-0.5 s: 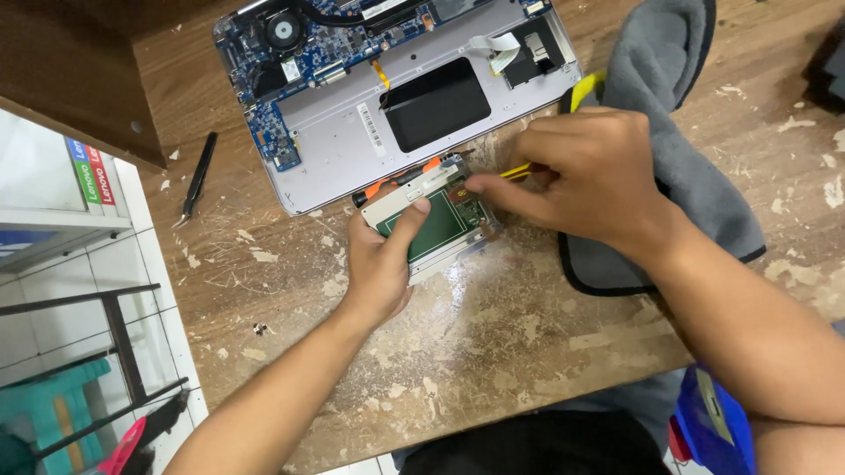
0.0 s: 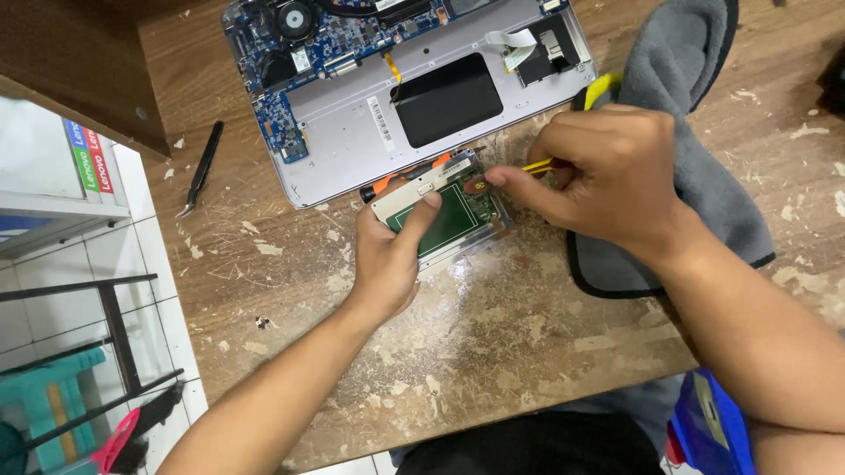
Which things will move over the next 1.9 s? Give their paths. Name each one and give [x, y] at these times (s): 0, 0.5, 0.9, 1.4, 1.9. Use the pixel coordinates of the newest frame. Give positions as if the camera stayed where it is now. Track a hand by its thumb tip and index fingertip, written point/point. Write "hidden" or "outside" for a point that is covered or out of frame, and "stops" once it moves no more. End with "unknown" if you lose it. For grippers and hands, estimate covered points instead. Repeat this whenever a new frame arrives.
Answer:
thin yellow-handled tool: [535, 166] [532, 169] [536, 163] [533, 166] [516, 173]
left hand: [436, 195]/[442, 189] [437, 195]/[444, 188] [435, 195]/[444, 201] [438, 198]/[440, 198] [435, 203]/[433, 217]
right hand: [483, 170]/[551, 180] [479, 174]/[555, 186] [487, 159]/[548, 174] [500, 153]/[534, 175] [465, 188]/[535, 176]

